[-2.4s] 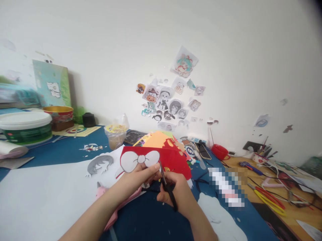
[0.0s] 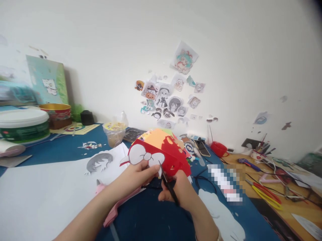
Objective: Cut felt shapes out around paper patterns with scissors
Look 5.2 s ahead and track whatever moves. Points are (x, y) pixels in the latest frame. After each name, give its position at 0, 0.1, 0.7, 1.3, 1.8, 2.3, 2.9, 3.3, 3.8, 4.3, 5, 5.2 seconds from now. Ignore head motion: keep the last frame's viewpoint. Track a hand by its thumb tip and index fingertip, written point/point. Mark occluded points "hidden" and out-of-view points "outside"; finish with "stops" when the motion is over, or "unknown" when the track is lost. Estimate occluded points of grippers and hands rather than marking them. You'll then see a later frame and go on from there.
white paper bow pattern on red felt: (147, 157) (147, 156) (148, 160) (148, 169) (149, 168) (151, 168) (148, 166) (143, 172) (145, 172) (144, 166) (142, 161) (142, 161)
left hand: (162, 164)/(148, 179) (162, 163)/(149, 179) (161, 161)/(156, 174) (159, 165)/(157, 160) (160, 162)/(159, 160) (162, 163)/(163, 161) (160, 162)/(159, 164) (155, 162)/(152, 164) (157, 162)/(158, 165) (160, 160)/(161, 173) (159, 161)/(153, 174) (157, 165)/(153, 172)
right hand: (151, 204)/(165, 190) (151, 204)/(165, 189) (155, 195)/(161, 184) (160, 191)/(154, 176) (160, 193)/(156, 177) (162, 191)/(159, 170) (159, 192)/(164, 181) (152, 198)/(160, 186) (155, 198)/(158, 172) (155, 198)/(159, 170) (156, 195)/(161, 159) (153, 199)/(160, 159)

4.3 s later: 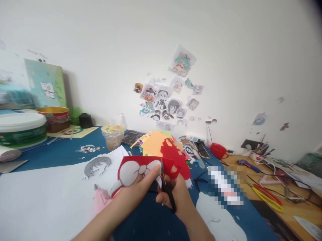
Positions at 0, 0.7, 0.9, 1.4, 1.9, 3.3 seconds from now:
white paper bow pattern on red felt: (142, 170) (141, 165) (141, 165) (140, 165) (141, 162) (149, 157)
left hand: (159, 164)/(160, 176) (158, 165)/(152, 178) (156, 168)/(152, 176) (153, 171)/(146, 181) (154, 167)/(144, 186) (160, 160)/(150, 175)
right hand: (154, 204)/(158, 174) (155, 200)/(160, 162) (152, 204)/(159, 162) (150, 208)/(158, 162) (148, 204)/(157, 165) (153, 193)/(154, 180)

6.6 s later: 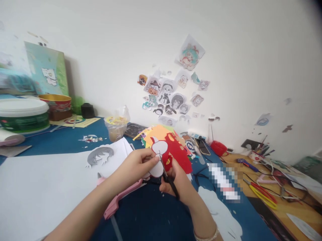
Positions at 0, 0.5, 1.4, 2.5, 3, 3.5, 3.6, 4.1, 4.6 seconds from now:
white paper bow pattern on red felt: (158, 157) (163, 156) (162, 160) (161, 165) (161, 165) (163, 162) stops
left hand: (162, 157)/(153, 168) (168, 155)/(161, 165) (166, 155)/(162, 166) (167, 159)/(162, 172) (167, 159)/(163, 172) (164, 153)/(153, 165) (165, 154)/(153, 165) (158, 147)/(153, 165) (158, 150)/(156, 145)

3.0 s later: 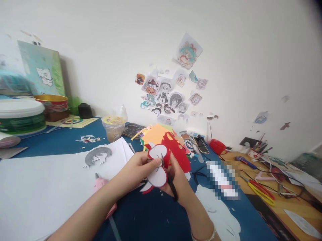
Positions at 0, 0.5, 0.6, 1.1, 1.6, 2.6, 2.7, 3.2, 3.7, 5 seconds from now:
black-handled scissors: (171, 182) (173, 182) (174, 182) (172, 183) (172, 182) (174, 184) (174, 184) (174, 184) (174, 184) (179, 187)
white paper bow pattern on red felt: (158, 165) (160, 161) (161, 161) (159, 162) (159, 160) (162, 158) (162, 159) (160, 158) (160, 159) (162, 164)
left hand: (165, 159)/(161, 171) (162, 153)/(151, 164) (162, 153)/(151, 164) (156, 147)/(150, 164) (155, 150)/(154, 145) (157, 149)/(153, 145) (157, 150)/(153, 145) (158, 152)/(157, 148) (162, 152)/(155, 139) (164, 155)/(157, 156)
right hand: (154, 185)/(166, 149) (158, 180)/(165, 148) (157, 181)/(165, 148) (155, 181)/(164, 150) (157, 177)/(165, 149) (159, 172)/(166, 147) (158, 172)/(165, 148) (159, 175)/(166, 149) (158, 176)/(166, 147) (160, 180)/(167, 148)

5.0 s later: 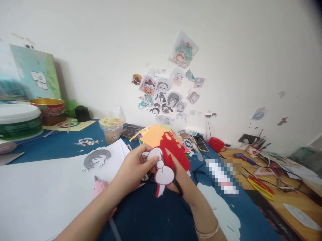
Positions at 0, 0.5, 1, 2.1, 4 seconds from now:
black-handled scissors: (178, 186) (175, 188) (172, 189) (175, 191) (170, 182)
white paper bow pattern on red felt: (160, 164) (163, 162) (162, 163) (162, 168) (158, 175)
left hand: (162, 156)/(155, 157) (163, 154)/(156, 156) (162, 154)/(156, 157) (163, 159)/(156, 161) (166, 158)/(164, 170)

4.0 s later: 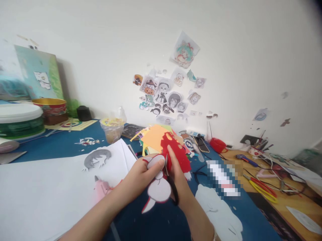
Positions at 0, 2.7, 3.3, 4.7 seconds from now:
black-handled scissors: (171, 183) (165, 179) (165, 183) (153, 185)
white paper bow pattern on red felt: (158, 175) (146, 174) (141, 176) (124, 148)
left hand: (166, 158)/(165, 171) (162, 164)/(156, 179) (158, 171)/(151, 183) (131, 134)/(133, 142)
right hand: (164, 165)/(168, 145) (159, 188)/(164, 150) (155, 195)/(163, 152) (146, 206)/(154, 159)

